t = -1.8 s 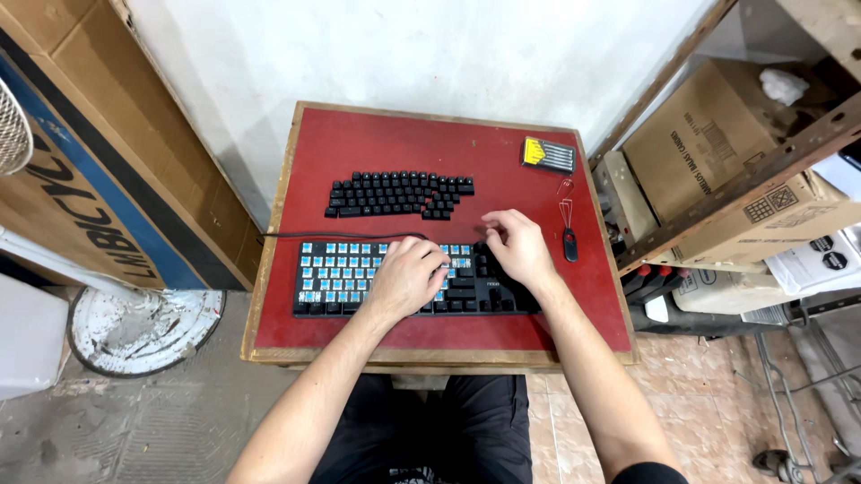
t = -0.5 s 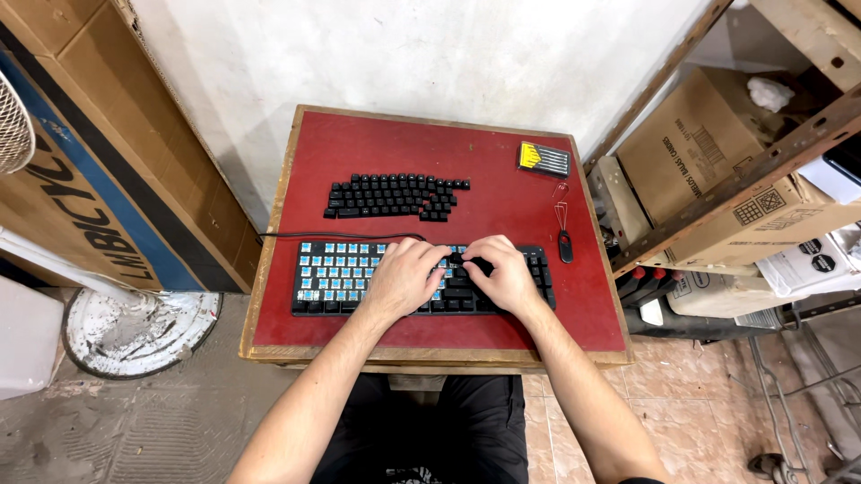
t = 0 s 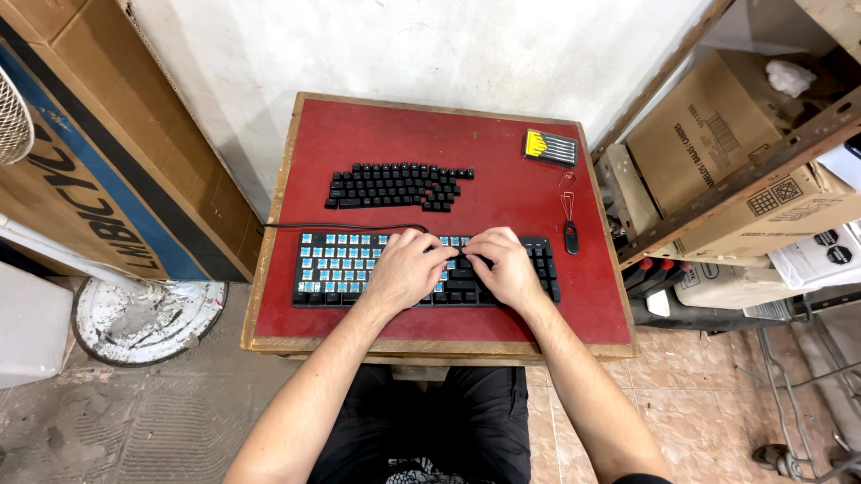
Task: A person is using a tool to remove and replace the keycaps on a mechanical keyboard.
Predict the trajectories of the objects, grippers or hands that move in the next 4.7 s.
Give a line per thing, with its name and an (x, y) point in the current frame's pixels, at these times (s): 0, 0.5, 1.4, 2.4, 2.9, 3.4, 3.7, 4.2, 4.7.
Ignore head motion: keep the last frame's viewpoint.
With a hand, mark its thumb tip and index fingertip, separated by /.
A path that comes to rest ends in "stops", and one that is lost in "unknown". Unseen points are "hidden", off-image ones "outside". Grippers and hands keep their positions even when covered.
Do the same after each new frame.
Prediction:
black keycap: (470, 173) (470, 173) (470, 173) (464, 227) (463, 239) stops
right hand: (470, 255)/(464, 252) (480, 258)/(466, 249) (479, 204)/(478, 181) (470, 231)/(468, 221) (474, 241)/(464, 237) (481, 242)/(465, 238) (464, 247)/(463, 225) (470, 227)/(471, 232) (472, 188)/(466, 168)

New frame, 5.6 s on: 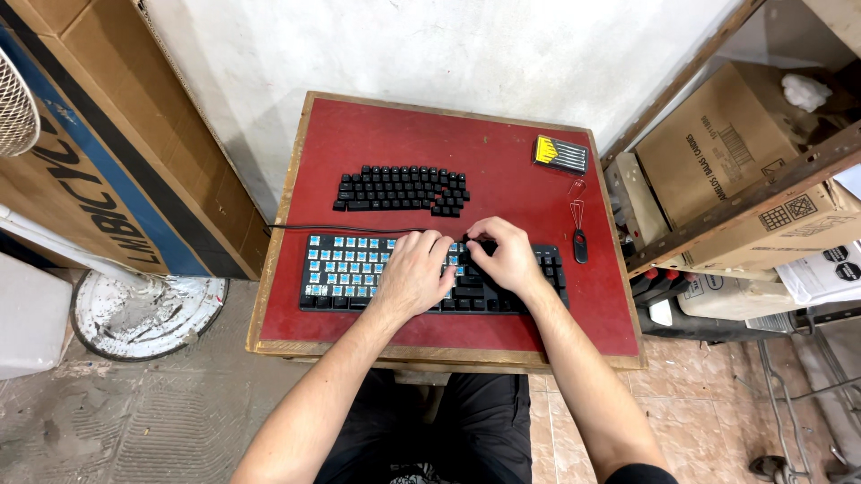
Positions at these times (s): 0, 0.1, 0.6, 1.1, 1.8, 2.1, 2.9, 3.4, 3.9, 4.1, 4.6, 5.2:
black keycap: (461, 176) (461, 176) (461, 176) (461, 176) (461, 176) (482, 187) (452, 244) stops
right hand: (471, 242)/(470, 234) (470, 244)/(468, 238) (472, 246)/(464, 242) (469, 242)/(465, 240) (482, 191)/(471, 174) (484, 193)/(487, 186) (457, 247)/(455, 241) (462, 249)/(453, 239) (456, 246)/(451, 234) (454, 248)/(455, 236) stops

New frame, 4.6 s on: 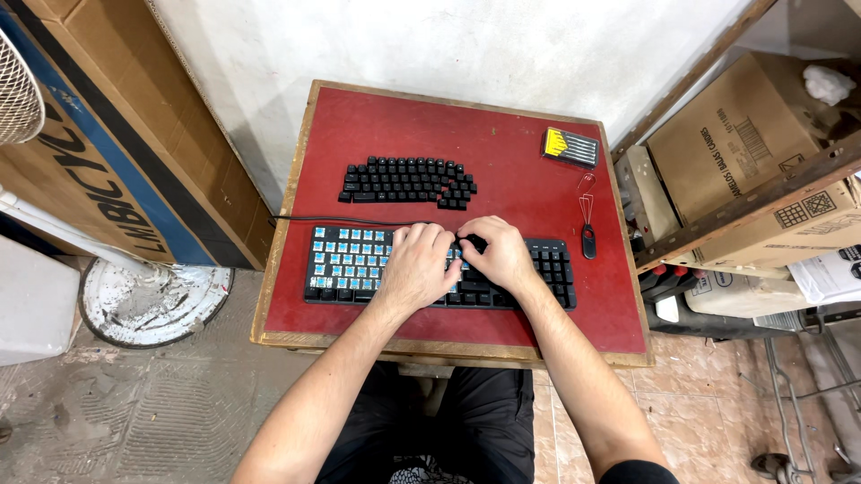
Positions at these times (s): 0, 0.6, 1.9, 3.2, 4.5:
black keycap: (459, 168) (459, 168) (477, 178) (453, 229) (439, 237)
left hand: (455, 261)/(450, 240) (455, 261)/(451, 238) (456, 261)/(455, 240) (450, 256)/(446, 229) (440, 245)/(443, 230)
right hand: (463, 242)/(459, 235) (464, 241)/(461, 235) (476, 191)/(477, 169) (459, 233)/(460, 224) (476, 226)/(476, 227)

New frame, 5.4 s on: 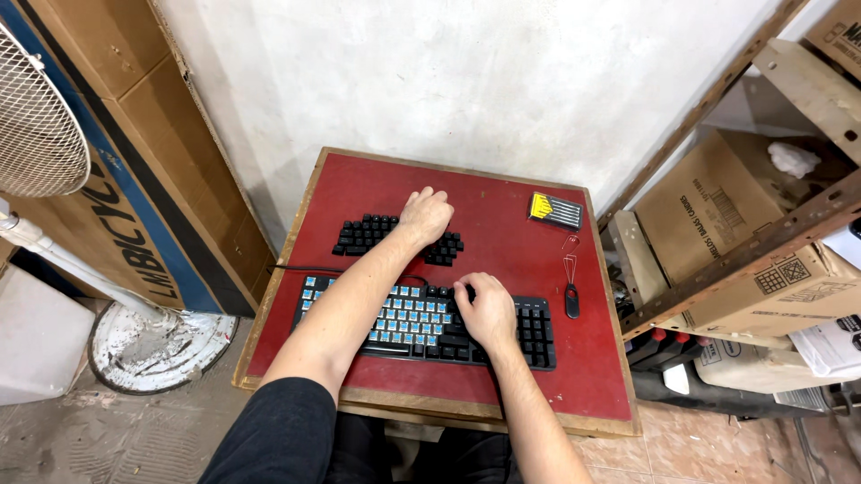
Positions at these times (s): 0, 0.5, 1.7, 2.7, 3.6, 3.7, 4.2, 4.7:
black keycap: (430, 223) (430, 223) (430, 223) (430, 223) hidden hidden hidden (407, 289)
left hand: (444, 215)/(443, 220) (445, 224)/(446, 220) (416, 296)/(414, 294) (416, 257)/(417, 258) (429, 220)/(427, 215) (430, 220)/(427, 217) (422, 236)/(423, 234) (403, 294)/(402, 292)

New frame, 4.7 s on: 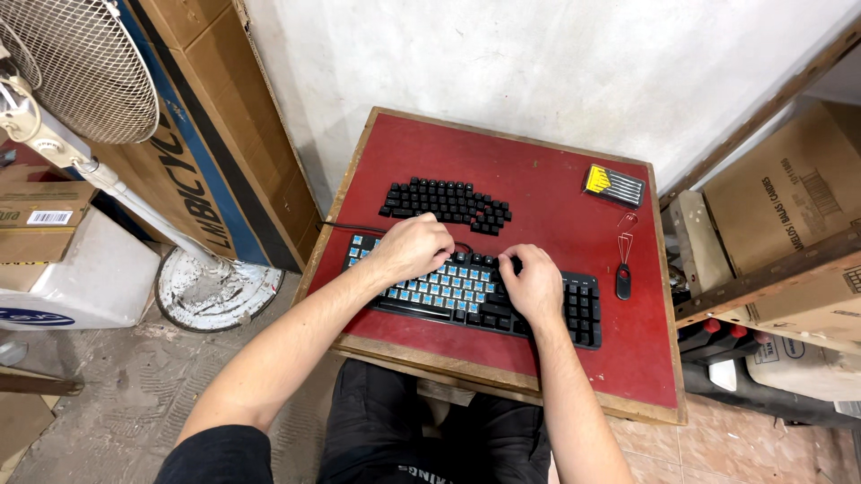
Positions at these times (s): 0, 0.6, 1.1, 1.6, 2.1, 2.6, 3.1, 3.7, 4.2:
black keycap: (468, 187) (468, 187) (468, 187) (468, 187) (466, 186) (465, 186) (463, 186) (435, 253) (436, 254)
left hand: (445, 256)/(445, 254) (447, 260)/(443, 258) (437, 252)/(443, 254) (447, 206)/(445, 206) (467, 182)/(465, 186) (474, 184)/(469, 181) (464, 194)/(464, 188) (431, 256)/(432, 254) (427, 255)/(432, 255)

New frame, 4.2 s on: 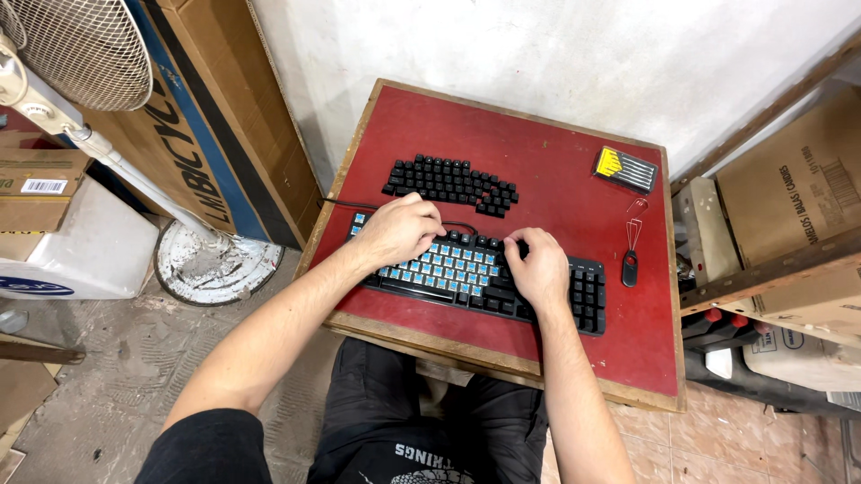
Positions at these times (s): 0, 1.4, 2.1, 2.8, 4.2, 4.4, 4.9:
black keycap: (465, 164) hidden (478, 160) (429, 231) stops
left hand: (432, 235)/(436, 235) (463, 161)/(461, 166) (471, 162)/(472, 162) (423, 234)/(424, 232) (420, 240)/(431, 235) (419, 239)/(431, 234) (413, 233)/(429, 228)
right hand: (509, 241)/(510, 242) (510, 242)/(510, 244) (512, 242)/(511, 244) (510, 243)/(510, 245) (476, 172)/(464, 164) (478, 167)/(468, 161) (468, 166)/(468, 160)

